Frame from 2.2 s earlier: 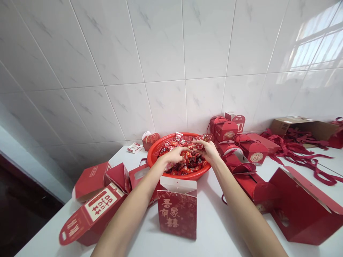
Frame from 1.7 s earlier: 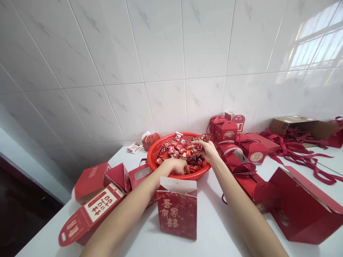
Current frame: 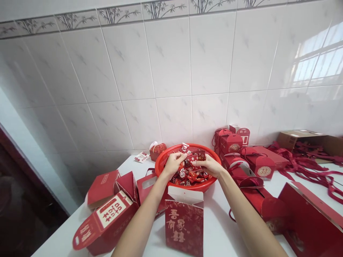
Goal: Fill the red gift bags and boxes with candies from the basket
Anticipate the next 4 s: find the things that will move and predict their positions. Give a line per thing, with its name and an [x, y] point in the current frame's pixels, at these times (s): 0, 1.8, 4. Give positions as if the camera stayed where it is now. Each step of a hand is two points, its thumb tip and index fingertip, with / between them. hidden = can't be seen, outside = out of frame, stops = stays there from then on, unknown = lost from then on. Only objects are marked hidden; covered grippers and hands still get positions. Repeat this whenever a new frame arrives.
red floral gift bag with gold characters: [184, 224] [195, 214] [196, 212]
handful of red wrapped candies: [197, 158] [192, 171] hidden
left hand: [189, 153]/[185, 162] [186, 198]/[182, 192] unknown
right hand: [191, 164]/[189, 159] [199, 184]/[189, 178] [195, 180]/[187, 181]

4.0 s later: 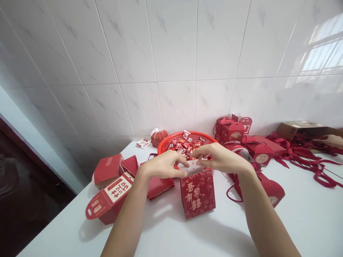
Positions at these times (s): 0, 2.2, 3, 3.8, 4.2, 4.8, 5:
red floral gift bag with gold characters: [197, 191] hidden [275, 164] stops
red gift bag with clear window: [159, 185] [159, 185] [165, 206] [192, 193] [189, 178] [191, 191] [191, 191]

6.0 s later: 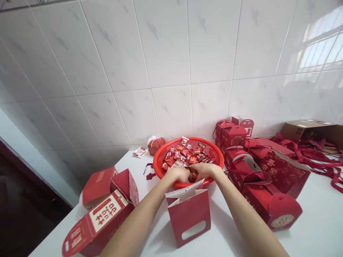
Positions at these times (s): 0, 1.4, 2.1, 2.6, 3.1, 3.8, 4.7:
handful of red wrapped candies: [193, 173] [195, 156] [199, 150] [189, 150] [195, 147] [193, 155] [191, 167]
left hand: [188, 187]/[188, 187] [187, 150]/[184, 155] [183, 144]/[183, 148] [188, 151]/[186, 140] [184, 154]/[179, 140] [189, 168]/[183, 154] [179, 189]/[182, 188]
right hand: [198, 184]/[189, 176] [194, 151]/[197, 152] [194, 141]/[198, 147] [189, 142]/[188, 148] [196, 140]/[196, 146] [191, 143]/[189, 147] [185, 153]/[185, 159]

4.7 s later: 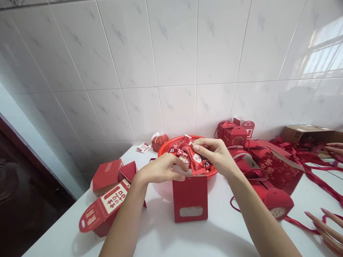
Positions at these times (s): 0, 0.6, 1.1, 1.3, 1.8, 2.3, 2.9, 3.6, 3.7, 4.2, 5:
red gift bag with clear window: [190, 198] [190, 198] [190, 198] [190, 198] [190, 198] [190, 197] [189, 195] [191, 176] [193, 172] [189, 175] [237, 138]
handful of red wrapped candies: [196, 159] [191, 161] [187, 156] [188, 166] [190, 168] [191, 213] [188, 209] [191, 193] [194, 189] [187, 188] [222, 151]
left hand: [184, 179]/[187, 178] [185, 184]/[184, 177] [186, 185]/[189, 172] [186, 185]/[190, 175] [185, 185]/[185, 178] [186, 184]/[190, 175] [185, 171]/[187, 172] [180, 141]/[180, 140] [179, 141]/[178, 133] [179, 144]/[181, 143] [179, 148]/[184, 146]
right hand: [192, 145]/[191, 152] [189, 149]/[190, 156] [189, 160]/[190, 166] [191, 169]/[193, 177] [190, 167]/[185, 169] [192, 160]/[189, 160] [198, 179]/[190, 159] [200, 145]/[198, 149] [201, 143]/[199, 146] [199, 147]/[197, 148] [272, 122]/[271, 120]

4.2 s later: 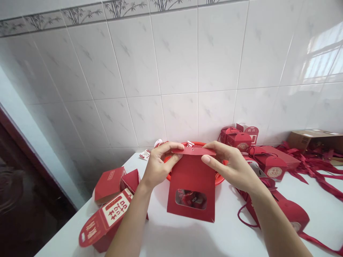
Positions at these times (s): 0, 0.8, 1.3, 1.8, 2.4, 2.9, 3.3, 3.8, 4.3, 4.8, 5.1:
red gift bag with clear window: [192, 185] [241, 146] [303, 167] [283, 178] [287, 180] stops
red floral gift bag with gold characters: [131, 180] [131, 180] [131, 180] [131, 180] [131, 180] [158, 226] outside [192, 224] stops
handful of red wrapped candies: [191, 199] [226, 159] hidden hidden hidden hidden hidden hidden hidden hidden hidden
left hand: [182, 152]/[184, 151] [182, 156]/[187, 154] [195, 159]/[199, 162] [177, 146]/[182, 148] [142, 211]/[151, 187] [161, 226]/[160, 232] [196, 212]/[201, 221] [183, 200]/[186, 203] [174, 192]/[184, 183] [172, 184]/[182, 185] [183, 178]/[184, 184]
right hand: [203, 155]/[201, 156] [277, 130]/[276, 128] [313, 144]/[310, 148] [280, 162]/[289, 169] [259, 185]/[253, 179] [218, 209]/[210, 197] outside/[193, 226] [203, 226]/[195, 210] [195, 179]/[193, 174] [197, 189]/[189, 189] [196, 186]/[189, 189]

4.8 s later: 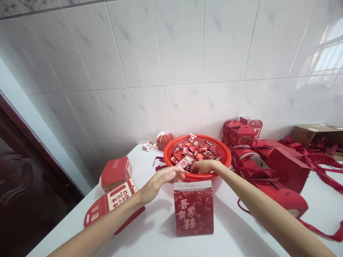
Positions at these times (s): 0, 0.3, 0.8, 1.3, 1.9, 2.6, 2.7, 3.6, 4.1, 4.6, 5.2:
handful of red wrapped candies: hidden [192, 168] [197, 161] [201, 151] [201, 150] [199, 152] [198, 152] [202, 156] [200, 156] [203, 147] [211, 151]
left hand: [176, 171]/[185, 173] [186, 167]/[187, 173] [190, 178]/[192, 167] [189, 180]/[194, 181] [191, 179]/[199, 182] [203, 161]/[198, 162] [205, 158]/[196, 160] [197, 173]/[197, 172] [192, 170]/[196, 170] [195, 149]/[199, 148] [194, 178]/[197, 176]
right hand: [199, 178]/[191, 178] [198, 175]/[191, 178] [200, 166]/[192, 163] [198, 154]/[194, 153] [196, 147]/[196, 152] [198, 147]/[198, 147] [197, 148]/[198, 148] [202, 156]/[202, 150] [200, 157]/[201, 152] [205, 138]/[204, 144] [206, 142]/[208, 140]

